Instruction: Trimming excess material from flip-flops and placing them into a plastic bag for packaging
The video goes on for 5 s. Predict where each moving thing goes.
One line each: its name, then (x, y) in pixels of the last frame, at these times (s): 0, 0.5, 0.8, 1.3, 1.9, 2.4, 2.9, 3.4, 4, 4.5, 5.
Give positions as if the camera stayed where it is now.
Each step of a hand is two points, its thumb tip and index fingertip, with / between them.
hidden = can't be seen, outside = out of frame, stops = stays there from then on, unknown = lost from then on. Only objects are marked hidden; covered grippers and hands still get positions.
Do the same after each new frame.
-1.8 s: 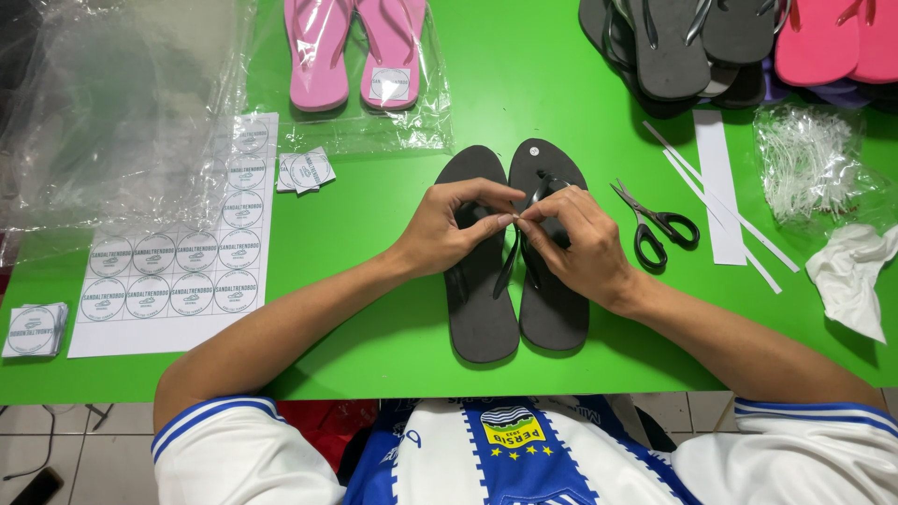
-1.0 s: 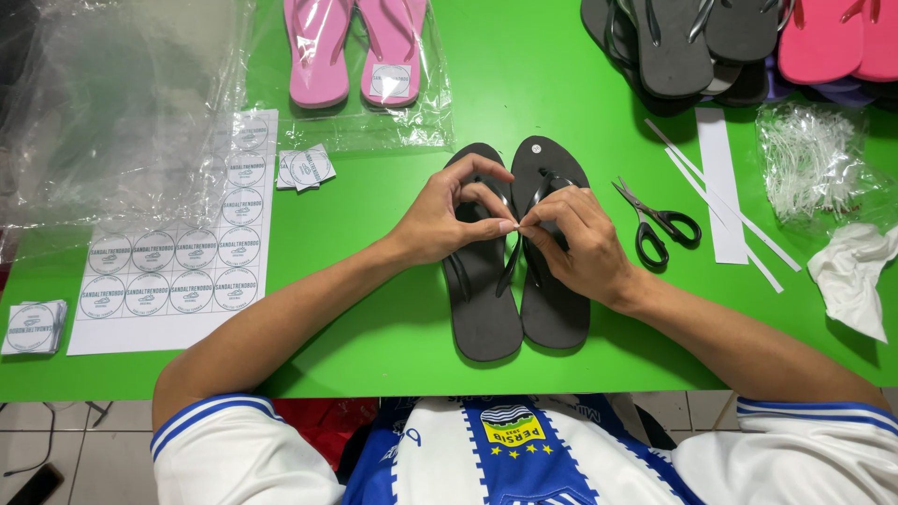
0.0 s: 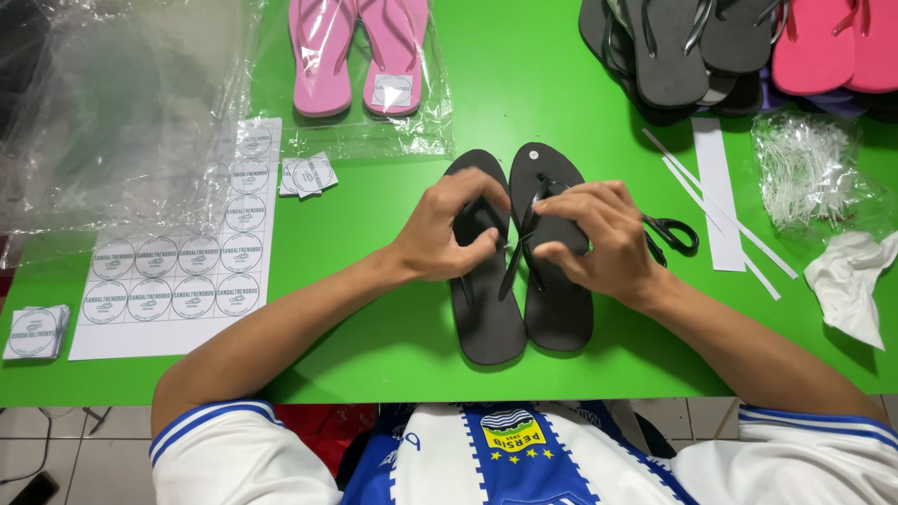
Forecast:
clear plastic bag: hidden hidden hidden hidden (138, 115) (112, 119) (113, 127) (108, 133) (71, 115) (415, 22) (527, 96)
left hand: (497, 232)/(508, 208) (477, 218)/(496, 185) (444, 147)/(445, 118) (210, 106)/(211, 95) (173, 98)/(175, 86) (140, 41)/(145, 5) (133, 64)/(33, 46) (143, 102)/(101, 117) (90, 1)/(106, 43) (315, 37)/(332, 46) (424, 99)/(432, 91)
right hand: (532, 248)/(539, 210) (554, 213)/(540, 180) (546, 215)/(539, 181) (545, 218)/(540, 180) (542, 221)/(540, 178) (541, 220)/(540, 177) (540, 222)/(538, 178) (539, 223)/(537, 180) (538, 223)/(537, 180) (555, 197)/(590, 124) (558, 216)/(568, 205)

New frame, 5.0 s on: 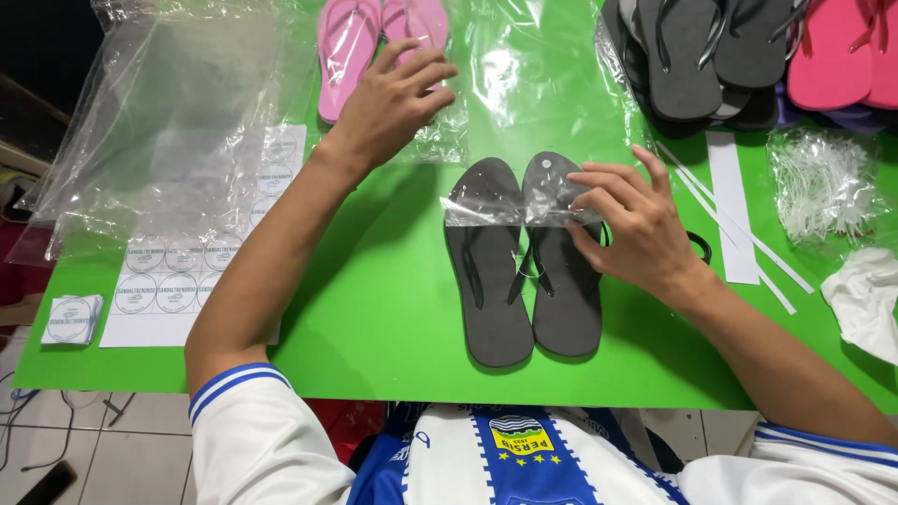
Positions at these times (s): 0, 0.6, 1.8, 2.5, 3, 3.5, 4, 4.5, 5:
pair of black flip-flops: (525, 258) (525, 258) (581, 284) (556, 298) (550, 238) (542, 227) (537, 180) (545, 153) (537, 142)
clear plastic bag: (540, 105) (551, 122) (557, 119) (548, 112) (544, 105) (544, 107) (541, 103) (542, 109) (543, 113)
left hand: (441, 108)/(449, 100) (481, 228)/(493, 201) (455, 226)/(473, 221) (458, 209)/(492, 168) (457, 217)/(497, 167) (456, 217)/(499, 165) (468, 217)/(505, 164) (515, 267)/(507, 266) (575, 296)/(553, 229)
right hand: (568, 221)/(578, 210) (521, 262)/(509, 233) (629, 259)/(618, 215) (559, 274)/(525, 245) (567, 196)/(536, 164) (537, 217)/(532, 174) (550, 168)/(539, 112) (557, 137)/(540, 97) (553, 128)/(536, 93)

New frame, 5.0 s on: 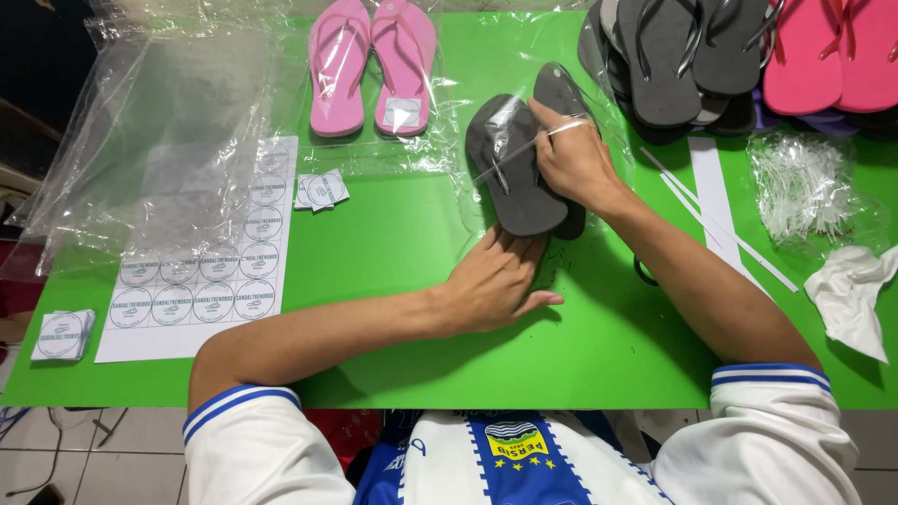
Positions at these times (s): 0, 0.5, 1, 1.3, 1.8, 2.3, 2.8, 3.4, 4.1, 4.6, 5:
pair of black flip-flops: (529, 151) (519, 143) (517, 149) (518, 141) (516, 126) (510, 119) (511, 90) (511, 93) (515, 102) (520, 119) (523, 108)
clear plastic bag: (533, 123) (521, 124) (520, 125) (520, 123) (519, 123) (515, 126) (515, 119) (515, 121) (518, 133) (518, 155) (519, 140)
left hand: (570, 300)/(546, 235) (557, 299)/(540, 239) (557, 301)/(544, 236) (555, 302)/(542, 241) (556, 303)/(546, 241) (559, 300)/(545, 248) (559, 301)/(541, 251) (464, 193)/(480, 165) (441, 194)/(444, 187) (448, 127)/(443, 102) (510, 139)/(492, 79)
right hand: (544, 137)/(527, 104) (526, 121)/(515, 90) (533, 203)/(535, 139) (554, 220)/(536, 171) (533, 172)/(530, 138) (462, 213)/(484, 165) (483, 158)/(493, 122) (598, 190)/(602, 156) (616, 208)/(617, 208) (553, 252)/(558, 197) (574, 240)/(588, 183)

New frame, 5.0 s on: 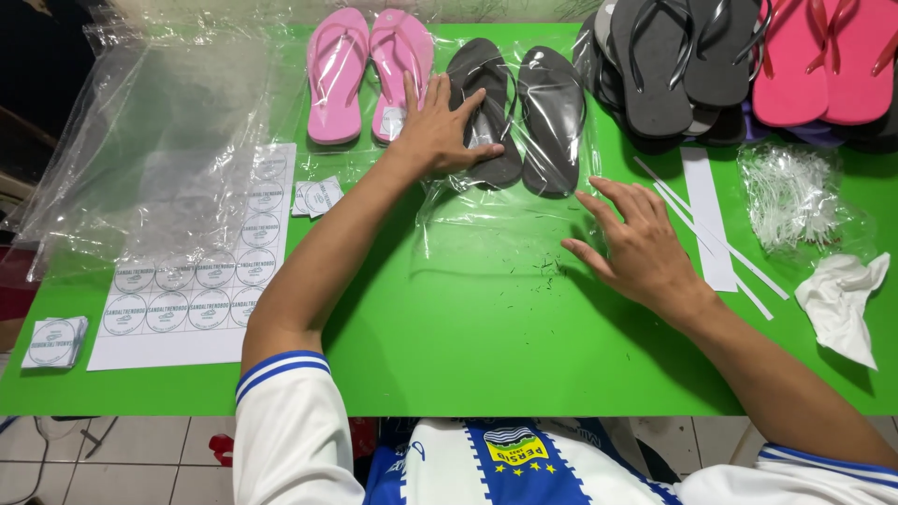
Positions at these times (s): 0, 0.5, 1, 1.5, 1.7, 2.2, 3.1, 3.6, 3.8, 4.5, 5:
clear plastic bag: (512, 149) (514, 142) (514, 142) (514, 142) (514, 142) (514, 142) (509, 129) (511, 136) (515, 139) (517, 133) (515, 128)
square paper logo label: hidden hidden (318, 202) (522, 267) (530, 283) (540, 240) (545, 154) stops
black-handled scissors: (658, 250) (658, 250) (658, 250) (658, 250) (658, 250) (658, 250) (658, 250) (632, 236) (621, 230) (654, 275) (660, 271)
left hand: (504, 148)/(486, 89) (340, 198)/(336, 190) (328, 200)/(332, 195) (508, 254)/(514, 259) (525, 267)/(532, 264) (508, 213)/(506, 187) (504, 167)/(500, 175) (490, 227)/(472, 207) (464, 273)/(472, 179) (433, 224)/(438, 211) (437, 217)/(432, 216)
right hand: (566, 247)/(580, 191) (559, 245)/(569, 191) (562, 241)/(571, 197) (546, 263)/(545, 245) (545, 276)/(544, 280) (570, 238)/(561, 247) (560, 192)/(547, 167) (570, 245)/(581, 230) (613, 254)/(631, 201) (623, 238)/(600, 198) (618, 227)/(616, 216)

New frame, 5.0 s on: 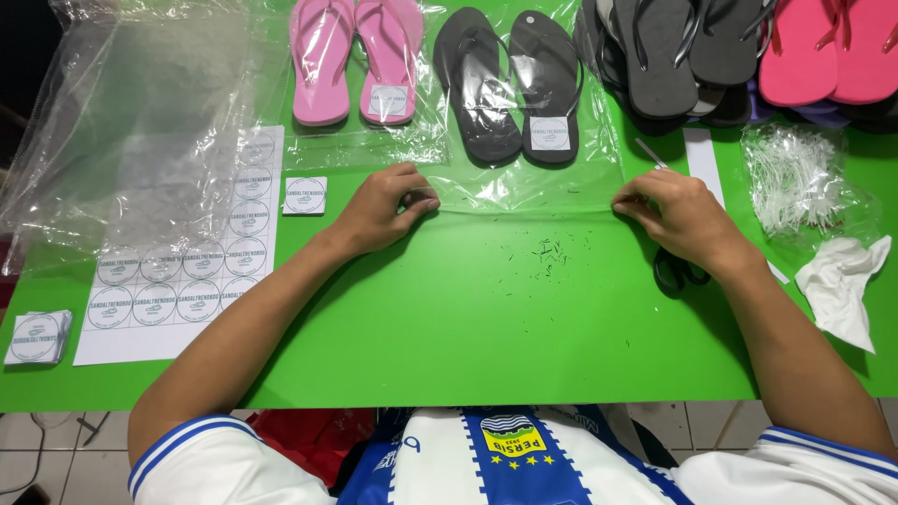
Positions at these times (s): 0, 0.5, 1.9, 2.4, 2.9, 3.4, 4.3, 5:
pair of black flip-flops: (511, 87) (511, 87) (511, 87) (511, 87) (511, 87) (511, 87) (513, 54) (515, 65)
clear plastic bag: (516, 109) (514, 104) (515, 103) (515, 104) (513, 105) (514, 106) (520, 71) (522, 87)
square paper logo label: (549, 133) (549, 133) (549, 133) (549, 133) (549, 133) (549, 133) (547, 97) (546, 96)
left hand: (434, 204)/(429, 203) (438, 204)/(427, 202) (431, 210)/(443, 215) (485, 215)/(468, 191) (511, 205)/(514, 172) (472, 201)/(473, 179) (513, 159)/(495, 132) (469, 189)/(465, 153)
right hand: (621, 213)/(619, 202) (621, 200)/(624, 197) (621, 211)/(602, 196) (569, 205)/(568, 185) (557, 205)/(550, 177) (594, 202)/(593, 187) (536, 156)/(548, 131) (606, 176)/(603, 161)

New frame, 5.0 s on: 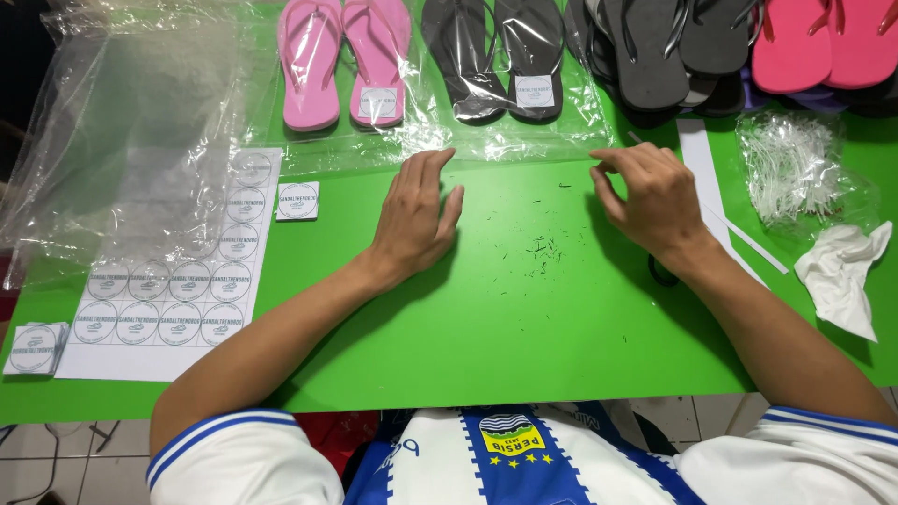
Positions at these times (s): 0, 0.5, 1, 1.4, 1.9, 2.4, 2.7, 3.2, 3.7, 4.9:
black-handled scissors: (661, 269) (661, 269) (661, 269) (661, 269) (661, 269) (661, 269) (661, 269) (661, 269) (642, 240) (723, 192)
left hand: (458, 189)/(453, 152) (536, 218)/(494, 172) (500, 235)/(477, 187) (516, 215)/(532, 165) (416, 251)/(436, 245) (422, 249)/(441, 240) (442, 259)/(444, 221) (535, 264)/(510, 181) (605, 302)/(634, 234) (633, 305)/(610, 222)
right hand: (597, 170)/(593, 156) (579, 192)/(578, 173) (542, 236)/(552, 192) (571, 217)/(553, 193) (498, 301)/(472, 254) (498, 354)/(456, 316) (516, 254)/(505, 200) (565, 275)/(577, 256) (633, 235)/(651, 193) (670, 194)/(668, 166)

